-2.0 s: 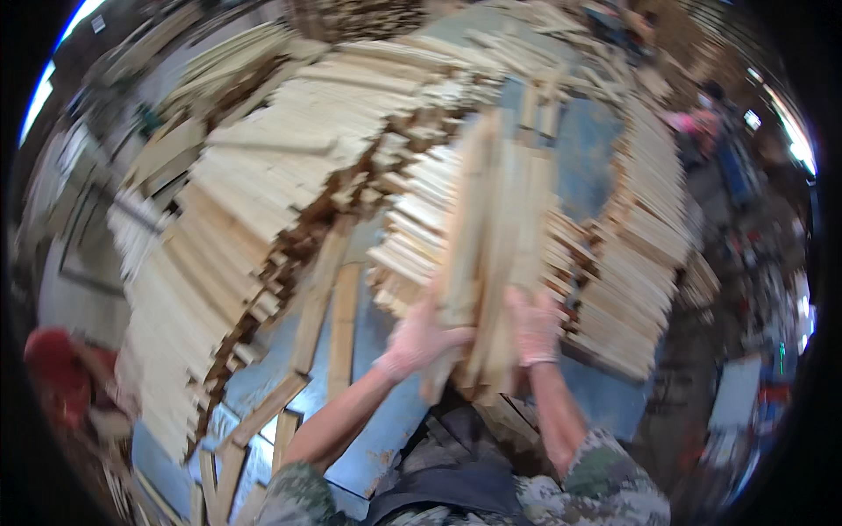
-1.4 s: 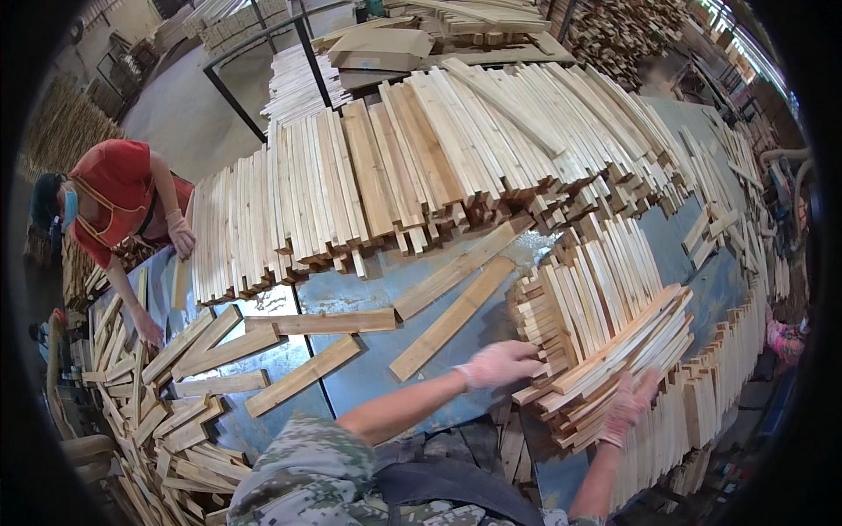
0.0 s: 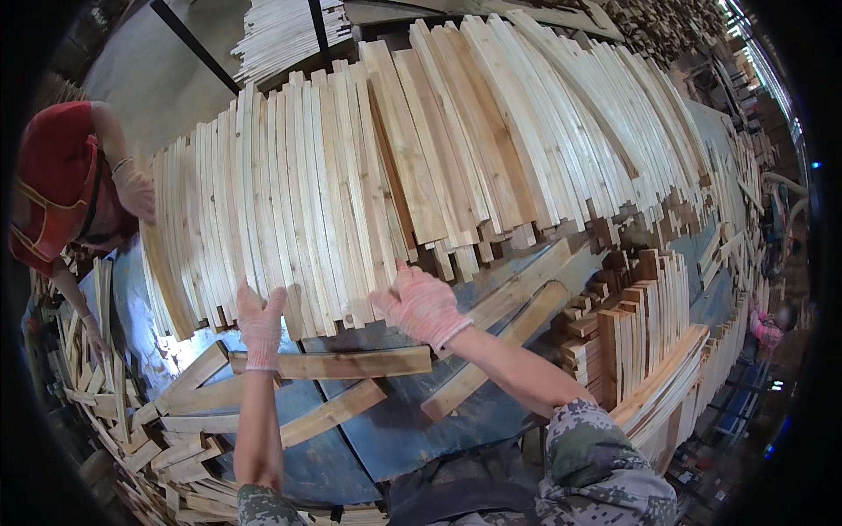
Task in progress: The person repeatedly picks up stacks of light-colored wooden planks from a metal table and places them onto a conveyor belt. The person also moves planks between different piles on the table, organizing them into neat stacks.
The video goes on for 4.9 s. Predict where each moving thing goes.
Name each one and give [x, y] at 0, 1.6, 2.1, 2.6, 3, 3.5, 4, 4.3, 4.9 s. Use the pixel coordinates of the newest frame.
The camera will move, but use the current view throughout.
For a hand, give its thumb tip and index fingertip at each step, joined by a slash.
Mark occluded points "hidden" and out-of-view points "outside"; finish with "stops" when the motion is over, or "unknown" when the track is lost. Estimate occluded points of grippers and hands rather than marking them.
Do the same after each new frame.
flat batch of pale wooden planks: [322, 204] [323, 202] [337, 204] [365, 338] [397, 406] [351, 474] outside outside outside
left hand: [281, 291]/[248, 275] [294, 290]/[257, 276] [278, 255]/[255, 240] [319, 395]/[315, 370] [377, 471]/[361, 449] outside outside outside outside
right hand: [378, 292]/[406, 261] [428, 268]/[438, 220] [398, 208]/[421, 177] [427, 347]/[427, 329] [467, 399]/[459, 382] [428, 467]/[401, 440] outside/[373, 505] outside outside

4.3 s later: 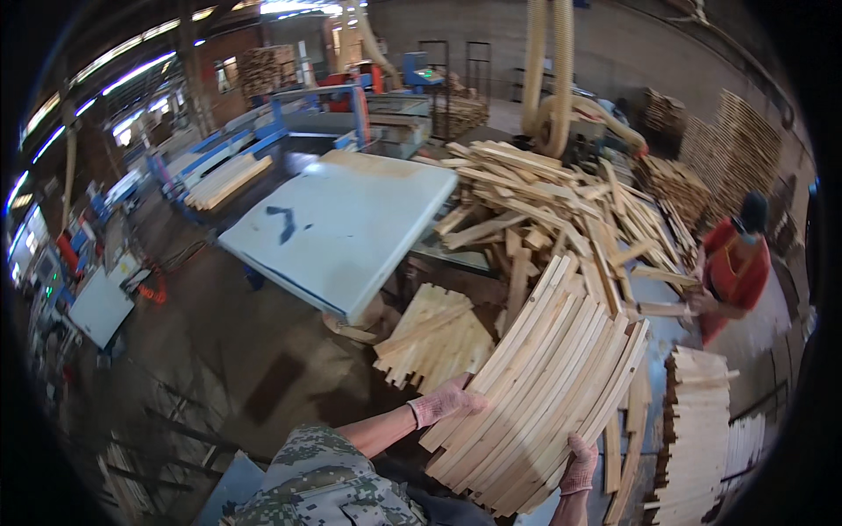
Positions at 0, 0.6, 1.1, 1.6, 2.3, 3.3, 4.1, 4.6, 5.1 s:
flat batch of pale wooden planks: [537, 392] [310, 263] [306, 223] [276, 186] [233, 176] hidden hidden hidden hidden
left hand: [483, 402]/[484, 385] [318, 287]/[326, 283] [319, 246]/[314, 242] [291, 214]/[286, 203] [242, 196]/[237, 188] [250, 287]/[257, 299] [308, 362]/[303, 355] [327, 445]/[326, 441] [319, 513]/[345, 513]
right hand: [573, 436]/[578, 421] [388, 302]/[397, 292] [369, 260]/[383, 255] [321, 225]/[336, 223] [255, 204]/[272, 211] [251, 370]/[246, 371] [222, 423]/[221, 427] outside outside

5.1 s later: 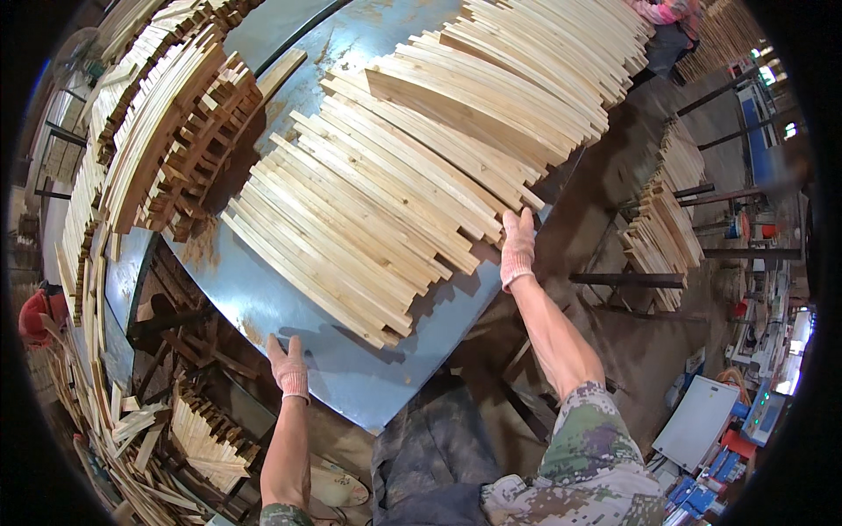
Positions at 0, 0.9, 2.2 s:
second flat batch of pale wooden planks: [362, 210] [347, 246] [304, 411]
left hand: [294, 340]/[271, 335] [311, 309]/[277, 307] [322, 491]/[311, 474]
right hand: [505, 212]/[520, 208] [393, 176]/[412, 172] [310, 339]/[331, 333]

